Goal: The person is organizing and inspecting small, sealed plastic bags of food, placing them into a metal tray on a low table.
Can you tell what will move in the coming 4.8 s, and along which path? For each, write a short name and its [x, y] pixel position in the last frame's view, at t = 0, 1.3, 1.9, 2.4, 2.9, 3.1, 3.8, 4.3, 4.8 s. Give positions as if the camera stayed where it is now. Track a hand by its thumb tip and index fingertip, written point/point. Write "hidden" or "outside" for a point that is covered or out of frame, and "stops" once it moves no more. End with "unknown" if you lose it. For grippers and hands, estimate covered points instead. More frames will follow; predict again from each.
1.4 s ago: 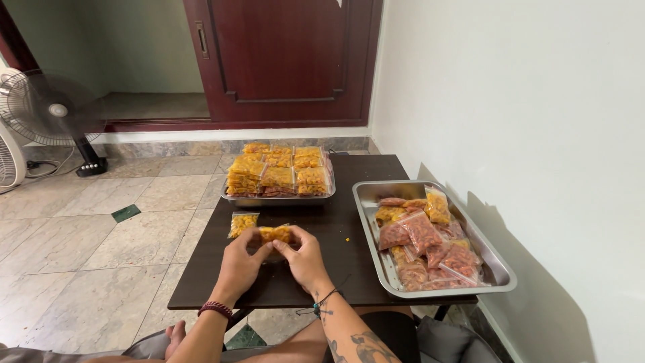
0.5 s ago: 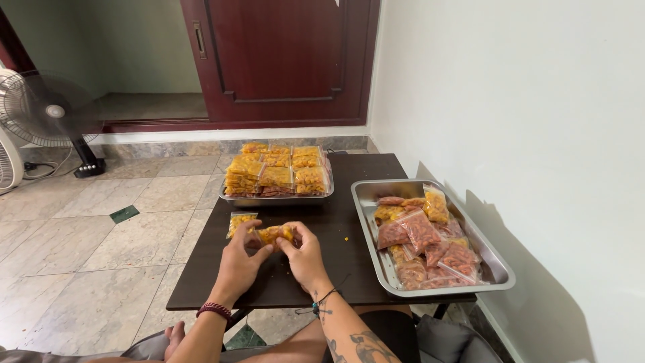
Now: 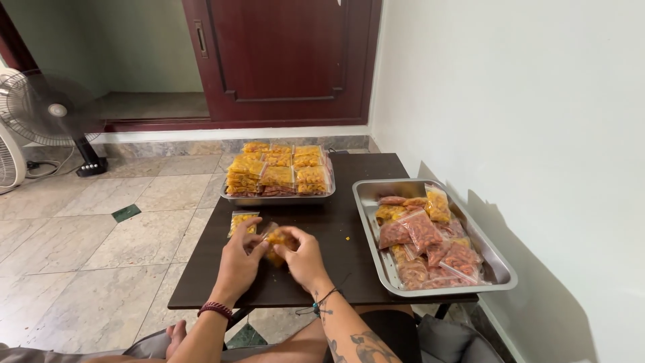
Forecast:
small zip bag of yellow snacks: [275, 245] [277, 239] [275, 249] [278, 251] [274, 252] [273, 252] [269, 250] [272, 231] [270, 237]
left hand: [266, 244]/[262, 220] [274, 247]/[269, 242] [276, 247]/[270, 234] [273, 247]/[271, 235] [270, 245]/[271, 234] [270, 247]/[271, 237] [261, 241]/[264, 239] [264, 242]/[258, 228] [265, 240]/[263, 234]
right hand: [272, 245]/[275, 229] [270, 243]/[277, 228] [272, 245]/[274, 233] [281, 244]/[278, 237] [277, 246]/[273, 237] [277, 247]/[271, 238] [277, 246]/[272, 236] [276, 241]/[283, 217] [271, 244]/[274, 233]

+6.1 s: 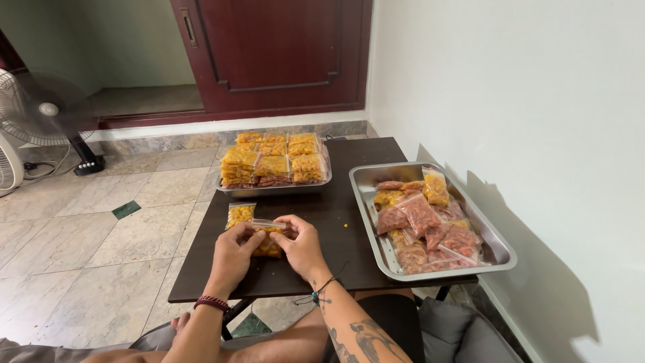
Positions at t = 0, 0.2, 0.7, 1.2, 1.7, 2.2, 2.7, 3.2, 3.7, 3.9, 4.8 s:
small zip bag of yellow snacks: [267, 239] [267, 239] [269, 245] [269, 246] [269, 239] [270, 237] [246, 223] [230, 204] [235, 209] [246, 206] [229, 208]
left hand: [265, 233]/[263, 233] [266, 232]/[265, 228] [265, 235]/[266, 230] [265, 236]/[267, 230] [262, 235]/[262, 231] [266, 237]/[265, 231] [241, 222]/[239, 217] [220, 201]/[214, 197] [236, 206]/[226, 199] [256, 215]/[247, 192] [230, 220]/[233, 206]

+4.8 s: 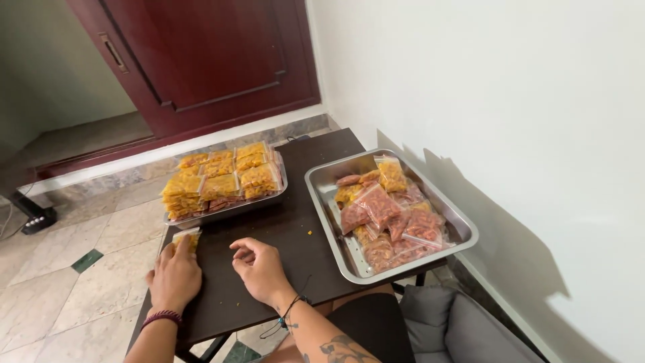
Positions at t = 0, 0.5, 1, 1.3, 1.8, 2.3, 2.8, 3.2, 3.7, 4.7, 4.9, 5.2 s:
left hand: [189, 257]/[191, 240] [187, 257]/[186, 241] [181, 256]/[180, 242] [189, 259]/[188, 244] [186, 255]/[185, 245] [186, 257]/[181, 247] [181, 255]/[174, 243] [181, 256]/[173, 243] [182, 257]/[179, 246] [194, 260]/[187, 247] [191, 260]/[189, 254] [195, 261]/[196, 261]

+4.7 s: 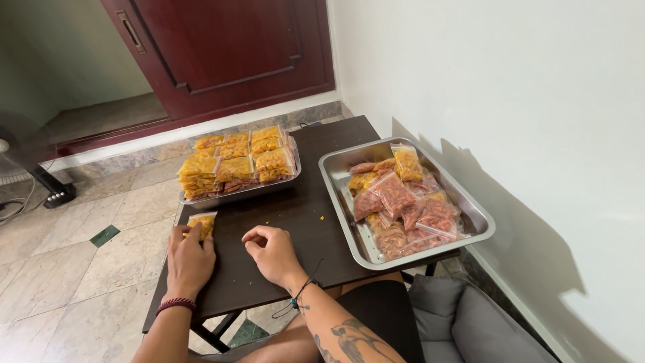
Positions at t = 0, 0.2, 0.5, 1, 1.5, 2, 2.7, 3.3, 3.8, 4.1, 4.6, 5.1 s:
small zip bag of yellow snacks: [406, 162] [406, 162] [406, 162] [406, 162] [410, 152] [368, 136] [270, 236] [267, 238] [263, 241] [262, 234] [259, 237] [256, 239]
left hand: [209, 239]/[202, 227] [206, 239]/[204, 233] [210, 240]/[210, 240] [209, 241]/[211, 243] [212, 241]/[214, 246] [220, 239]/[223, 236] [258, 234]/[262, 241] [261, 235]/[262, 244] [255, 239]/[256, 245] [264, 243]/[262, 237] [256, 244]/[253, 225] [253, 245]/[247, 219]
right hand: [249, 244]/[242, 242] [249, 244]/[242, 241] [248, 244]/[241, 243] [344, 167]/[341, 160] [395, 164]/[396, 174] [357, 141]/[361, 137] [275, 235]/[284, 210] [272, 236]/[271, 217] [266, 235]/[271, 230] [270, 233]/[271, 230] [265, 239]/[263, 230] [262, 239]/[260, 231]

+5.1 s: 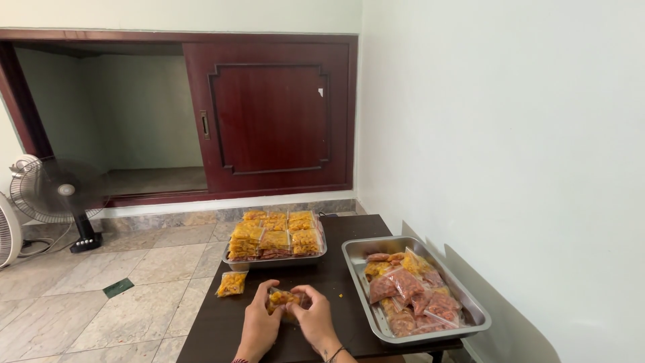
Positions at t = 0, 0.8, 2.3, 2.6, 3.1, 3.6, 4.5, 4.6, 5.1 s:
left hand: [281, 307]/[280, 283] [282, 306]/[280, 292] [285, 304]/[275, 282] [283, 307]/[284, 296] [285, 305]/[283, 294] [284, 306]/[284, 299] [285, 308]/[285, 305] stops

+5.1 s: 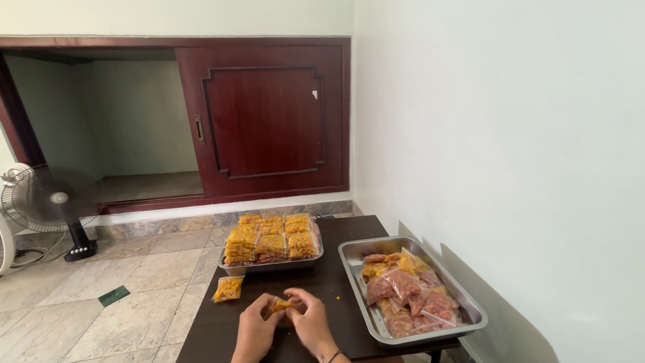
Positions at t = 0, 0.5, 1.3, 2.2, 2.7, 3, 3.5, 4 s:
small zip bag of yellow snacks: [283, 306] [284, 304] [289, 309] [292, 314] [292, 312] [294, 315] [294, 307] [293, 309]
right hand: [289, 308]/[283, 296] [286, 307]/[283, 304] [285, 308]/[288, 301] [291, 304]/[292, 302] [289, 307]/[289, 298] [294, 305]/[294, 302] stops

